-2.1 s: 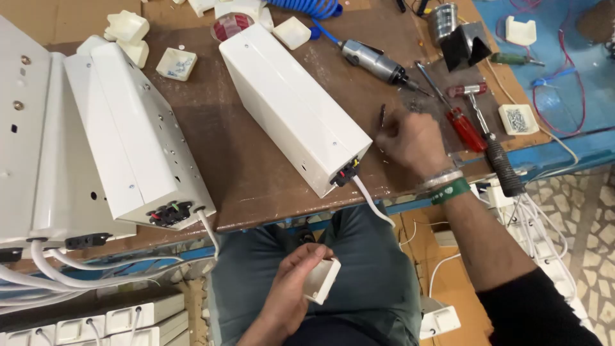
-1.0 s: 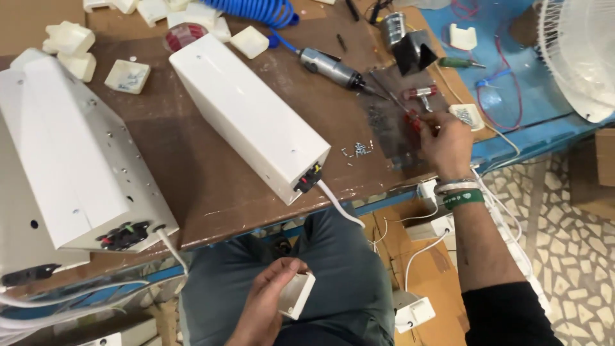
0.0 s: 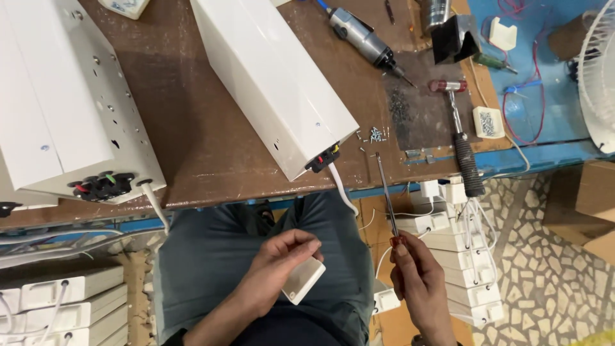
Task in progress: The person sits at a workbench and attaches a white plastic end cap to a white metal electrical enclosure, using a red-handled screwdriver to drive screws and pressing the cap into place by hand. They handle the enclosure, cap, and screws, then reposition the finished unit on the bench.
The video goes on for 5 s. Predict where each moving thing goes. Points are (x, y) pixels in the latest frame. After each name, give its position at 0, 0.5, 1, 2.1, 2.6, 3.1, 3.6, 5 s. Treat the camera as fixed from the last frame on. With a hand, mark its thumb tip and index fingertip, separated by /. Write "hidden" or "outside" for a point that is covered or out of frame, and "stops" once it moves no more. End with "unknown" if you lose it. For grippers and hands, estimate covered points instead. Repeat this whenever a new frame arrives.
white plastic end cap: (304, 280) (294, 229) (278, 227) (242, 240) (227, 254) (242, 243) (258, 227) (257, 256)
red-handled screwdriver: (397, 238) (357, 269) (345, 268) (370, 252) (233, 179) (193, 149) stops
small silver screw: (377, 155) (304, 183) (282, 184) hidden hidden hidden hidden hidden
left hand: (313, 245)/(318, 247) (294, 198)/(299, 180) (277, 193)/(284, 180) (256, 206)/(263, 200) (224, 222)/(230, 210) (239, 223)/(252, 210) (228, 218)/(231, 207) (241, 233)/(276, 230)
right hand: (402, 248)/(393, 237) (371, 275)/(352, 268) (359, 279)/(342, 269) (375, 264)/(368, 245) (239, 205)/(237, 176) (241, 259)/(241, 217) (251, 248)/(259, 194) (255, 277)/(245, 224)

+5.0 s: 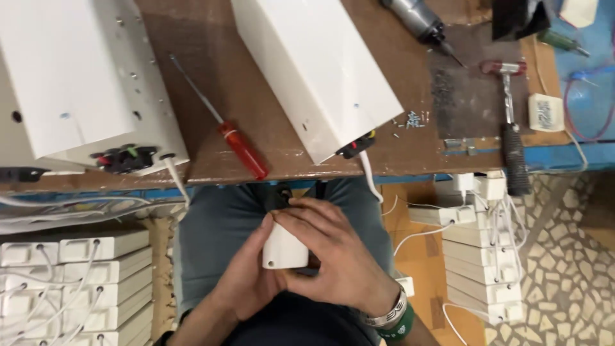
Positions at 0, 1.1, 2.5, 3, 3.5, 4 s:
white plastic end cap: (285, 245) (295, 231) (277, 228) (288, 229) (287, 228) (281, 225)
left hand: (269, 218)/(305, 218) (269, 196)/(321, 206) (250, 197)/(301, 200) (263, 198)/(310, 205) (263, 197)/(309, 204) (256, 197)/(302, 201)
right hand: (283, 268)/(277, 213) (346, 217)/(343, 212) (375, 180)/(375, 172) (392, 117)/(398, 111) (391, 112)/(402, 106) (414, 123)/(406, 128)

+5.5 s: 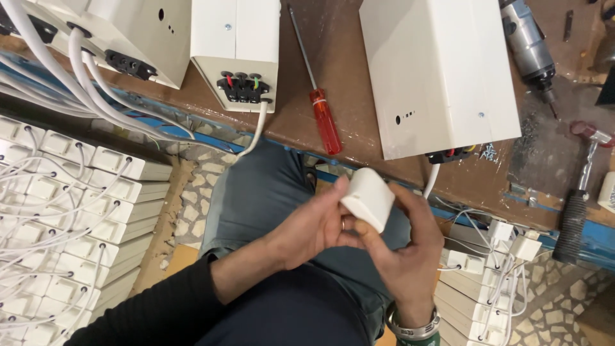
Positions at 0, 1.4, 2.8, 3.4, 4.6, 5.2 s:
white plastic end cap: (368, 199) (325, 186) (426, 206) (436, 206) (464, 163) (460, 147)
red-handled screwdriver: (317, 95) (317, 95) (484, 326) (484, 317) (503, 285) (506, 272)
left hand: (341, 177)/(376, 190) (311, 182)/(334, 190) (432, 206)/(428, 212) (444, 211)/(429, 212) (472, 169)/(453, 173) (462, 158)/(451, 159)
right hand: (355, 227)/(388, 187) (311, 203)/(344, 153) outside/(494, 324) (473, 339)/(489, 320) (487, 300)/(511, 283) (496, 286)/(514, 280)

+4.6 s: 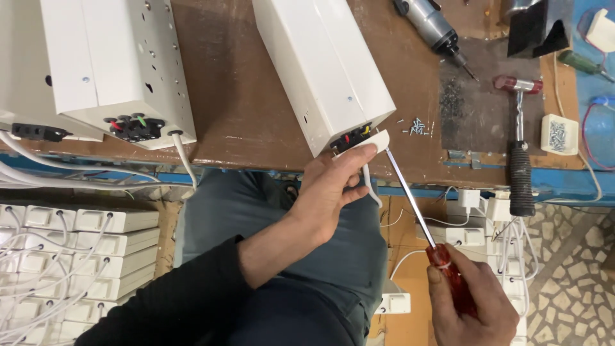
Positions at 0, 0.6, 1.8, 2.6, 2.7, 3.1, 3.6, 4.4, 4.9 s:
white plastic end cap: (366, 146) (357, 133) stops
red-handled screwdriver: (436, 252) (434, 239) (442, 245) (449, 199) (452, 198) (423, 253) (403, 248) (395, 248) (381, 243)
small silver screw: hidden hidden hidden hidden hidden (344, 170) (320, 169) (308, 176) (306, 175)
left hand: (368, 150)/(361, 158) (355, 142)/(353, 145) (349, 152)/(356, 158) (330, 177)/(349, 165) (325, 179)/(347, 165) (308, 173)/(315, 167) (298, 173)/(311, 171) (301, 168)/(309, 175) (298, 163)/(304, 176)
right hand: (432, 269)/(450, 247) (435, 254)/(450, 244) (463, 248)/(448, 248) (452, 207)/(463, 193) (455, 209)/(466, 195) (441, 268)/(439, 248) (419, 263)/(418, 239) (407, 263)/(408, 242) (393, 263)/(399, 236)

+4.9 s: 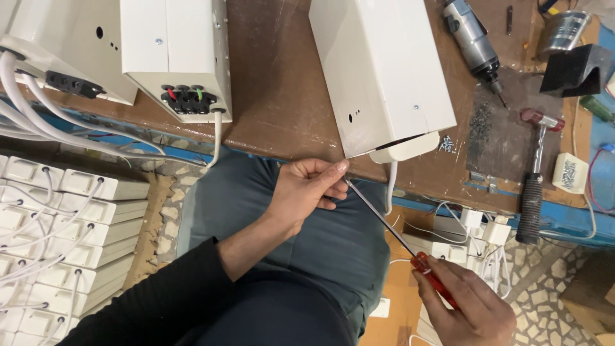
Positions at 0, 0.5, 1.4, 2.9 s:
white plastic end cap: (406, 148) (406, 148) (418, 153) (432, 131)
white metal enclosure: (381, 69) (381, 69) (381, 69) (374, 82)
small silver screw: (345, 178) (375, 178) hidden hidden
left hand: (340, 164)/(341, 178) (362, 177)/(370, 174) (405, 164)/(407, 160) outside
right hand: (420, 280)/(432, 255) (435, 280)/(423, 267) (423, 282)/(431, 262) (408, 279)/(429, 270)

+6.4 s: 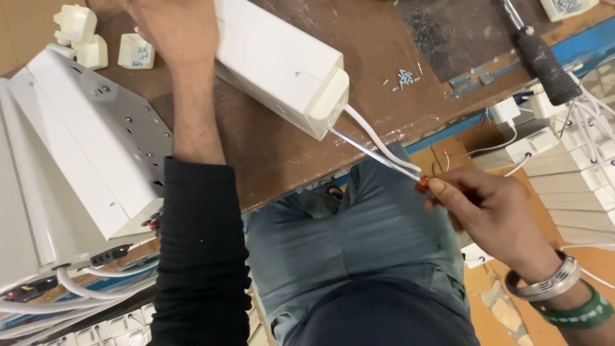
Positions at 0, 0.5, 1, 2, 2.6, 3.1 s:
red-handled screwdriver: (422, 183) (415, 192) (417, 181) (409, 191) (420, 186) (453, 172)
right hand: (434, 186)/(432, 192) (428, 190)/(423, 204) (422, 196)/(424, 194) (422, 193)/(417, 191) (433, 199)/(423, 188) (470, 189)/(472, 166)

